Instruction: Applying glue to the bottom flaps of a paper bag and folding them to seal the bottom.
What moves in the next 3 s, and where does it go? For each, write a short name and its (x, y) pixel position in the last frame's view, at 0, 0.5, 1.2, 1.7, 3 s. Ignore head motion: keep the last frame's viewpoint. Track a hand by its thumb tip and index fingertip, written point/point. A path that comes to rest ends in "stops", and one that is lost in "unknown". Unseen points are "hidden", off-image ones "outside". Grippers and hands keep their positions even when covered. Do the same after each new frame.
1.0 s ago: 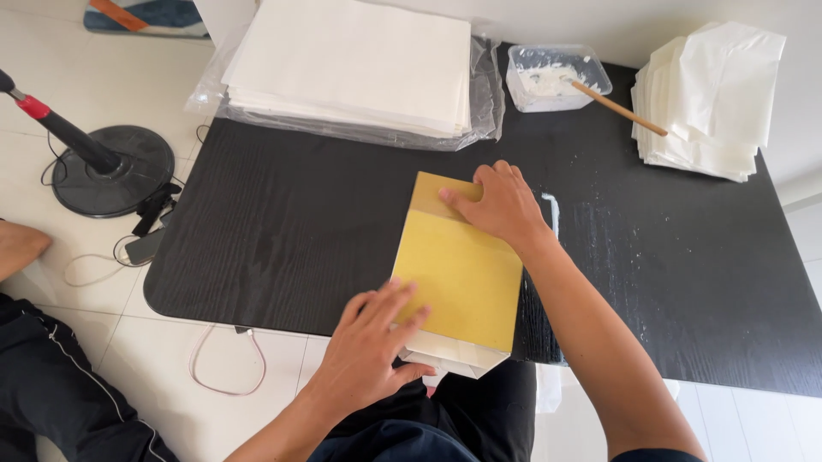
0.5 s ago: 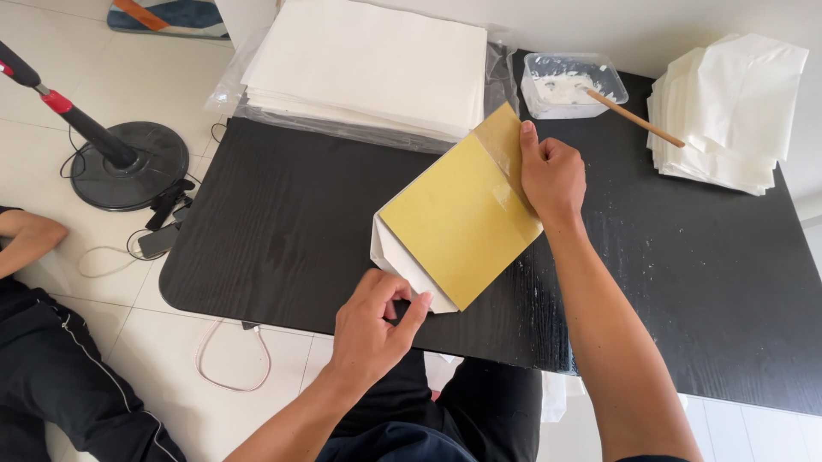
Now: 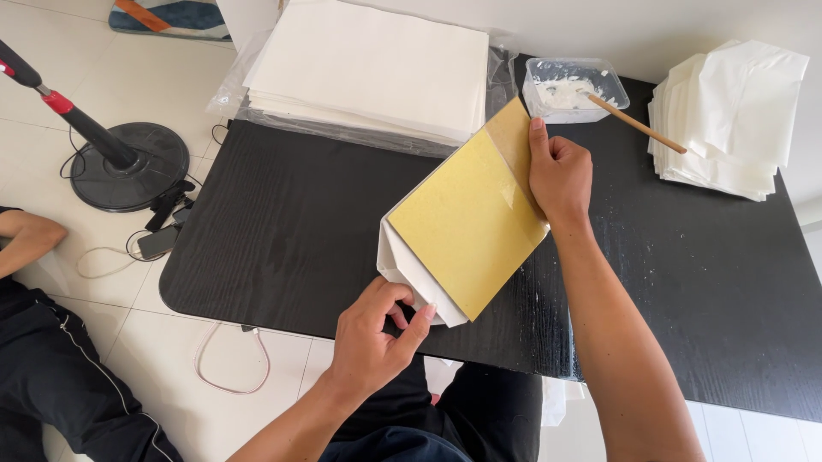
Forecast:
yellow cardboard template: (471, 212) (464, 219) (455, 221) (505, 186) (463, 186)
white paper bag: (414, 273) (412, 290) (411, 307) (381, 291) (719, 125)
left hand: (430, 309)/(412, 315) (429, 314)/(406, 343) (423, 325)/(396, 364) (336, 361)/(308, 397) (454, 225)/(467, 229)
right hand: (536, 120)/(556, 171) (523, 121)/(546, 170) (505, 117)/(535, 166) (560, 99)/(586, 147) (775, 115)/(814, 93)

